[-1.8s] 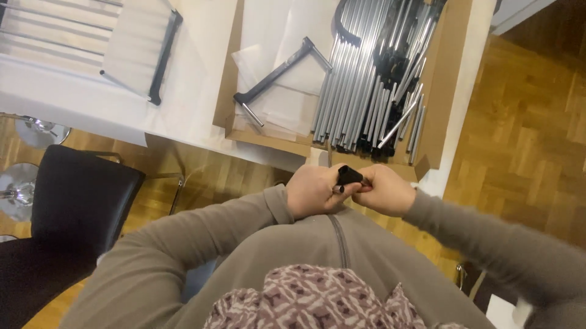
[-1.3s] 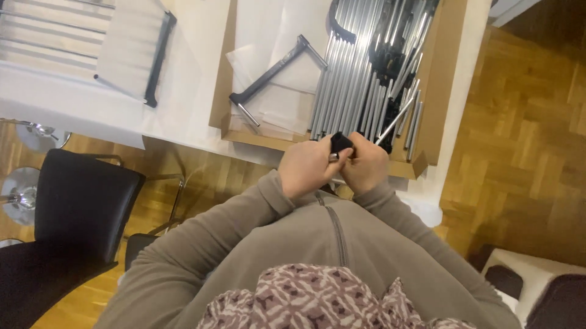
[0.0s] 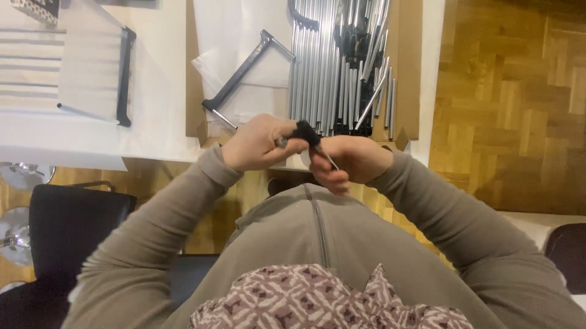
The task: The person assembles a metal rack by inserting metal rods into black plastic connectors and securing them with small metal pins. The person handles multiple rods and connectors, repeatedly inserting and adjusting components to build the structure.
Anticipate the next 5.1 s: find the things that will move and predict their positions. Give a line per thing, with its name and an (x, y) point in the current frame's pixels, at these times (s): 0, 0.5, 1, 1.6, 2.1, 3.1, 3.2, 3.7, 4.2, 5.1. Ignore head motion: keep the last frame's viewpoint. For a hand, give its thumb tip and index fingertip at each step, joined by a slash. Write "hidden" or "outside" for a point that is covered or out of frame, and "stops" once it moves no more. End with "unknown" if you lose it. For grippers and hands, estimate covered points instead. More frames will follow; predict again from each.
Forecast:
black plastic side connector: (306, 133) (306, 125) (289, 95) (236, 109) (195, 122) (178, 137) (175, 137) (178, 124) (189, 129) (191, 166)
short metal rod: (328, 160) (317, 139) (303, 105) hidden hidden hidden hidden hidden (213, 32) (213, 73)
short metal rod: hidden hidden hidden hidden (261, 147) (218, 194) (219, 194) (232, 199) (228, 210) (233, 251)
left hand: (310, 142)/(296, 147) (306, 135)/(291, 142) (294, 99)/(287, 119) (234, 81)/(243, 114) (165, 88)/(200, 80) (162, 93)/(181, 130) (159, 94)/(177, 130) (161, 88)/(193, 111) (180, 103)/(209, 120) (184, 139)/(213, 155)
right hand: (324, 153)/(329, 168) (297, 146)/(314, 161) (295, 109)/(306, 113) (258, 124)/(258, 117) (273, 159)/(268, 148) (231, 191)/(220, 185) (233, 193)/(221, 186) (230, 201)/(249, 215) (224, 209)/(243, 222) (211, 89)/(188, 66)

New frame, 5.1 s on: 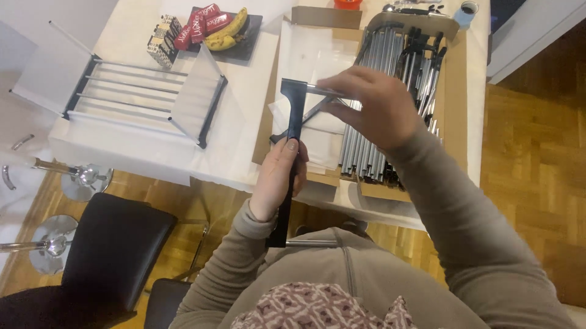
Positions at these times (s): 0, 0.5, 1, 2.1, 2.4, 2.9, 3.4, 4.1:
black plastic side connector: (290, 163) (287, 165) (290, 164) (255, 145) (282, 147) (278, 148) (276, 144) (364, 121)
short metal rod: (311, 243) (306, 244) (307, 243) (281, 197) (278, 208) (281, 207) (266, 225) hidden
left hand: (292, 140)/(308, 157) (287, 145)/(304, 163) (292, 142)/(308, 159) (253, 108)/(258, 134) (274, 120)/(294, 123) (278, 116)/(294, 123) (280, 119)/(285, 140) (311, 117)/(300, 115)
right hand: (323, 105)/(318, 84) (316, 92)/(312, 86) (323, 88)/(317, 98) (279, 202)/(298, 204) (276, 211)/(302, 219) (278, 213)/(300, 213) (263, 226)/(286, 236) (356, 144)/(350, 141)

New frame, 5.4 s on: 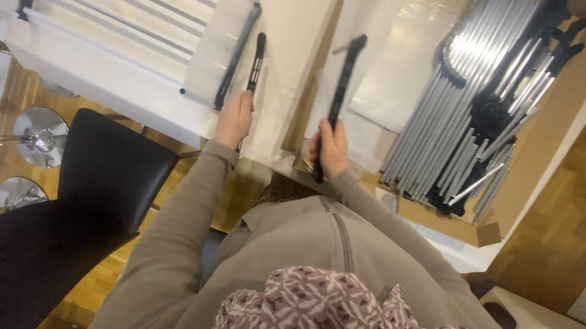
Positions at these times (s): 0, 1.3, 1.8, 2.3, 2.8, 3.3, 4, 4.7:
black plastic side connector: (337, 105) (278, 84) (280, 89) (279, 94) (286, 97) (288, 97) (278, 95) (281, 98)
black plastic side connector with two short rods: (251, 88) (249, 63) (249, 66) (248, 67) (242, 77) stops
left hand: (247, 92)/(249, 109) (240, 66)/(246, 74) (239, 70)/(245, 73) (245, 66)/(248, 87) (244, 109)/(228, 102) (241, 137)/(229, 116) (241, 136)/(232, 119) (239, 142)/(225, 120)
right hand: (325, 121)/(321, 127) (280, 91)/(274, 110) (280, 94)/(275, 112) (276, 97)/(271, 112) (268, 109)/(275, 114) (275, 125)/(278, 121) (267, 129)/(277, 124) (269, 129)/(279, 124)

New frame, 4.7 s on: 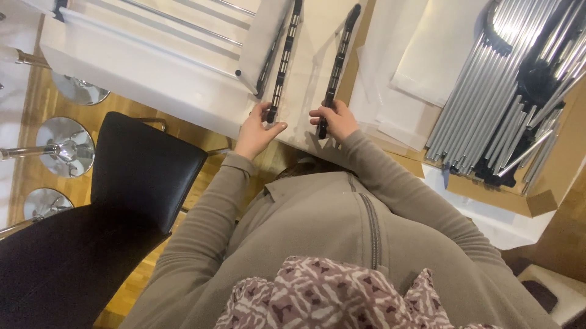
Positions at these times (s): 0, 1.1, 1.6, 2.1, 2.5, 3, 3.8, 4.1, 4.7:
black plastic side connector: (336, 71) (326, 68) (372, 59) (337, 61) (336, 69) (413, 68) (410, 114) stops
black plastic side connector with two short rods: (286, 57) (283, 57) (281, 52) (291, 62) (281, 58) (334, 51) (460, 99) (468, 118) (443, 89)
short metal rod: hidden hidden hidden hidden hidden outside (417, 52) stops
left hand: (285, 124)/(267, 104) (279, 124)/(261, 104) (281, 103)/(266, 88) (283, 89)/(280, 80) (275, 81)/(277, 76) (326, 72)/(332, 84) (456, 105)/(462, 120) (467, 113)/(483, 118) (437, 81)/(461, 90)
right hand: (317, 108)/(322, 104) (311, 112)/(315, 108) (362, 111)/(360, 101) (325, 100)/(328, 95) (320, 106)/(327, 101) (405, 117)/(413, 104) (493, 101)/(500, 97) (498, 101)/(501, 99) (541, 161)/(545, 151)

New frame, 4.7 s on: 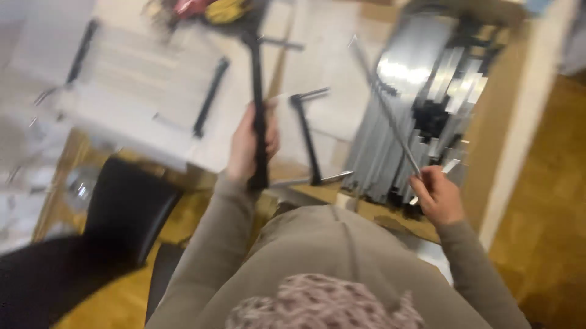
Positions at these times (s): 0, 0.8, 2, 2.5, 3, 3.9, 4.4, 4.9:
black plastic side connector with two short rods: (258, 110) (258, 110) (249, 160) (245, 165) (245, 162) (259, 181) (269, 154) (271, 239)
long metal rod: (398, 137) (337, 110) (363, 135) (399, 171) (412, 156) (441, 171) (426, 168) (426, 188)
left hand: (251, 103)/(274, 110) (254, 107)/(285, 110) (246, 105)/(266, 102) (235, 113)/(258, 106) (231, 129)/(253, 132) (289, 144)/(270, 140) (268, 184)/(289, 123) (262, 152)/(275, 215)
right hand: (411, 178)/(419, 170) (312, 161)/(324, 135) (370, 149)/(360, 129) (375, 165)/(358, 141) (391, 154)/(370, 134) (404, 167)/(387, 146) (397, 167)/(392, 162) (335, 210)/(367, 201)

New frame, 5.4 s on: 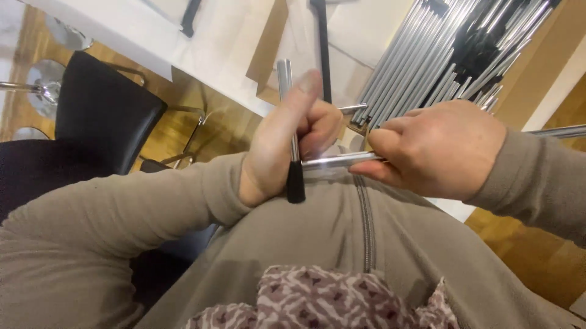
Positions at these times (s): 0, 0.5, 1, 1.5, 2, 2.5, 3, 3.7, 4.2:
black plastic side connector with two short rods: (296, 181) (278, 59) (208, 25) (229, 16) outside outside outside outside outside
long metal rod: (449, 146) (452, 35) outside outside outside outside outside outside outside
long metal rod: hidden hidden hidden hidden (456, 32) (358, 77) (389, 56) (405, 42) (411, 80)
left hand: (314, 74)/(301, 149) (255, 40)/(290, 63) (204, 36)/(232, 54) (224, 16)/(246, 24) outside/(228, 15) outside outside outside/(204, 9) outside/(223, 18)
right hand: (359, 174)/(400, 154) (354, 14)/(396, 52) (377, 69)/(376, 56) (427, 45)/(439, 48) (432, 60)/(437, 63) (359, 95)/(380, 79) (392, 64)/(387, 43) (426, 59)/(422, 31) (418, 95)/(411, 72)

